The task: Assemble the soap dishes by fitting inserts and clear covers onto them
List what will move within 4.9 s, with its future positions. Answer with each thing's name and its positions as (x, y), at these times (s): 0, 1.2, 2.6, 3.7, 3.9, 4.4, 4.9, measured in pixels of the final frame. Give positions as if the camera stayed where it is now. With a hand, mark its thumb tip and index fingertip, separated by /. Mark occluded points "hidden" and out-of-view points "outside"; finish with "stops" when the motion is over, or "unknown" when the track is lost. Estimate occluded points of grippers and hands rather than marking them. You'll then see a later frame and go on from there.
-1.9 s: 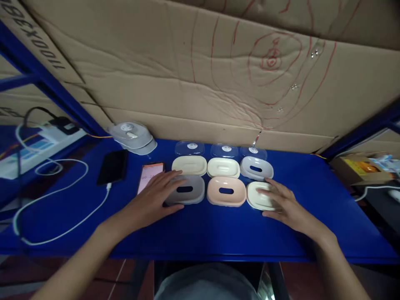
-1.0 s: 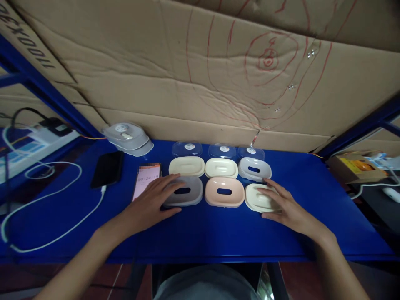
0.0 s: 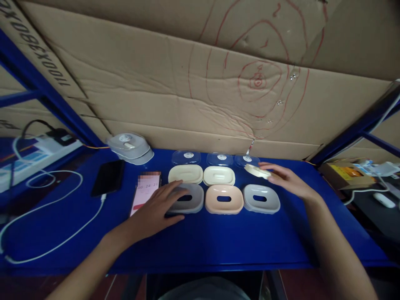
dark gray soap dish: (186, 198) (153, 189) (185, 182) (177, 170) (171, 166) (139, 155) (174, 172)
cream oval insert: (258, 172) (251, 179) stops
cream oval insert: (186, 174) (185, 171) (189, 190) (178, 171) (173, 165) (143, 154) (175, 171)
clear oval cover: (186, 157) (186, 157) (186, 157) (186, 157) (186, 159) (186, 163) (203, 171)
left hand: (181, 214)/(189, 194) (156, 202)/(127, 171) (186, 198)/(183, 173) (173, 173)/(176, 164) (164, 165)/(167, 157) (117, 153)/(127, 146) (161, 162)/(169, 160)
right hand: (267, 182)/(259, 172) (190, 185)/(186, 181) (202, 185)/(193, 182) (187, 185)/(174, 166) (182, 174)/(174, 156) (182, 175)/(180, 158) (201, 185)/(200, 163)

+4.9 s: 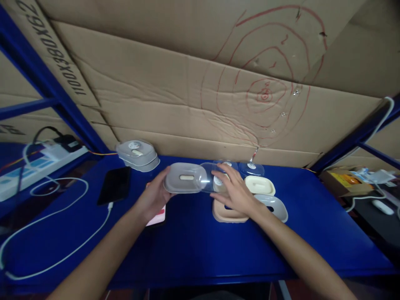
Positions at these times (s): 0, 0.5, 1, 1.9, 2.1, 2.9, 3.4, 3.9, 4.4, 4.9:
dark gray soap dish: (186, 178) (227, 190) (219, 192) (216, 189) (203, 172) (189, 168) (194, 172) stops
peach soap dish: (229, 211) (229, 211) (229, 211) (229, 211) (229, 211) (246, 227) (228, 222) (218, 209) (199, 184) (210, 195)
cream oval insert: (186, 178) (214, 191) (214, 194) (213, 190) (195, 172) (184, 168) (190, 170) stops
clear oval cover: (214, 178) (219, 193) (217, 195) (215, 191) (199, 170) (188, 164) (193, 167) stops
left hand: (172, 168)/(179, 167) (201, 180)/(211, 178) (200, 185)/(212, 181) (202, 192)/(203, 177) (184, 169)/(184, 168) (185, 169)/(170, 154) (193, 176)/(185, 160) (209, 193)/(217, 192) (186, 174)/(195, 170) (199, 182)/(208, 182)
right hand: (213, 192)/(212, 170) (217, 214)/(218, 188) (219, 216)/(217, 194) (219, 216)/(223, 187) (231, 202)/(237, 173) (236, 220)/(226, 208) (223, 211)/(212, 205) (231, 193)/(224, 183) (231, 192)/(225, 188) (238, 193)/(231, 182)

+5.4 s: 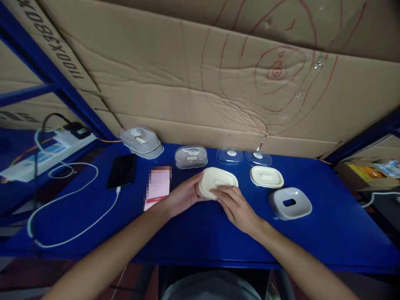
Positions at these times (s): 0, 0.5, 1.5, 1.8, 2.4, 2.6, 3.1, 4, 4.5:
peach soap dish: (202, 191) (205, 163) (223, 179) (222, 183) (222, 183) (221, 184) (220, 187) (220, 190) (217, 182)
cream oval insert: (218, 182) (239, 170) (221, 185) (222, 184) (222, 183) (221, 184) (220, 187) (220, 190) (219, 182)
left hand: (205, 173)/(214, 172) (189, 163)/(189, 162) (204, 176)/(205, 165) (211, 191)/(212, 170) (212, 198)/(213, 171) (215, 198)/(211, 170) (213, 202)/(211, 172) (211, 206)/(213, 173) (211, 187)/(213, 169)
right hand: (221, 200)/(209, 189) (238, 180)/(232, 174) (227, 194)/(229, 168) (225, 197)/(227, 172) (225, 198)/(228, 170) (225, 198)/(228, 170) (224, 201)/(226, 171) (223, 206)/(224, 172) (220, 200)/(228, 165)

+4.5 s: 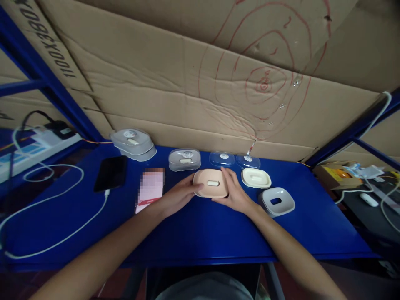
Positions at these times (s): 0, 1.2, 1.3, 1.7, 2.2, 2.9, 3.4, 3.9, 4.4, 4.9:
peach soap dish: (211, 183) (205, 179) (205, 179) (209, 182) (217, 165) stops
light gray soap dish: (277, 201) (277, 201) (277, 201) (277, 201) (277, 201) (240, 207) (214, 177) (217, 182) (210, 175) (214, 175)
cream oval insert: (256, 178) (256, 178) (256, 178) (256, 178) (256, 178) (256, 178) (253, 179) (244, 177) (237, 182) (225, 196)
cream oval insert: (212, 183) (206, 180) (206, 179) (210, 182) (217, 165) stops
clear oval cover: (223, 158) (206, 177) (207, 177) (211, 181) (219, 161) stops
left hand: (205, 188)/(207, 172) (194, 171)/(203, 169) (193, 171)/(204, 169) (196, 173)/(206, 172) (207, 191)/(209, 179) (219, 202)/(224, 192) (203, 176)/(202, 166) (207, 184)/(212, 178) (200, 179)/(205, 173) (201, 179)/(204, 171)
right hand: (213, 202)/(221, 168) (213, 193)/(212, 174) (213, 193)/(212, 175) (212, 197)/(214, 176) (220, 175)/(225, 156) (238, 226)/(233, 212) (248, 186)/(246, 181) (240, 187)/(236, 180) (236, 195)/(230, 186) (232, 198)/(233, 185)

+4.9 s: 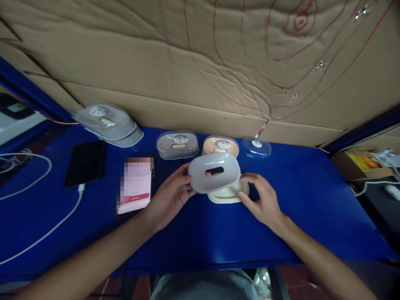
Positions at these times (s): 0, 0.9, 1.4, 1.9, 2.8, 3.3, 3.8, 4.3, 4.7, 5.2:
light gray soap dish: (214, 172) (228, 184) (230, 189) (224, 193) (222, 189) (216, 194) (219, 193) (223, 200) (224, 199) (226, 202)
cream oval insert: (227, 192) (229, 185) (230, 189) (224, 191) (222, 188) (217, 194) (220, 193) (224, 200) stops
clear oval cover: (256, 148) (256, 148) (256, 148) (256, 148) (256, 148) (258, 158) (223, 195) (227, 206) stops
left hand: (196, 176)/(201, 164) (214, 199)/(214, 173) (214, 197)/(214, 178) (213, 194)/(214, 177) (203, 182)/(210, 175) (204, 177)/(212, 182) (204, 182)/(216, 179) (208, 194)/(221, 186) (218, 228)/(220, 187) (221, 233)/(219, 190)
right hand: (237, 196)/(238, 180) (235, 203)/(237, 180) (235, 208)/(237, 169) (232, 206)/(236, 178) (234, 200)/(244, 163) (253, 169)/(260, 150) (217, 216)/(226, 180) (220, 221)/(231, 193) (220, 217)/(226, 199) (224, 217)/(220, 209)

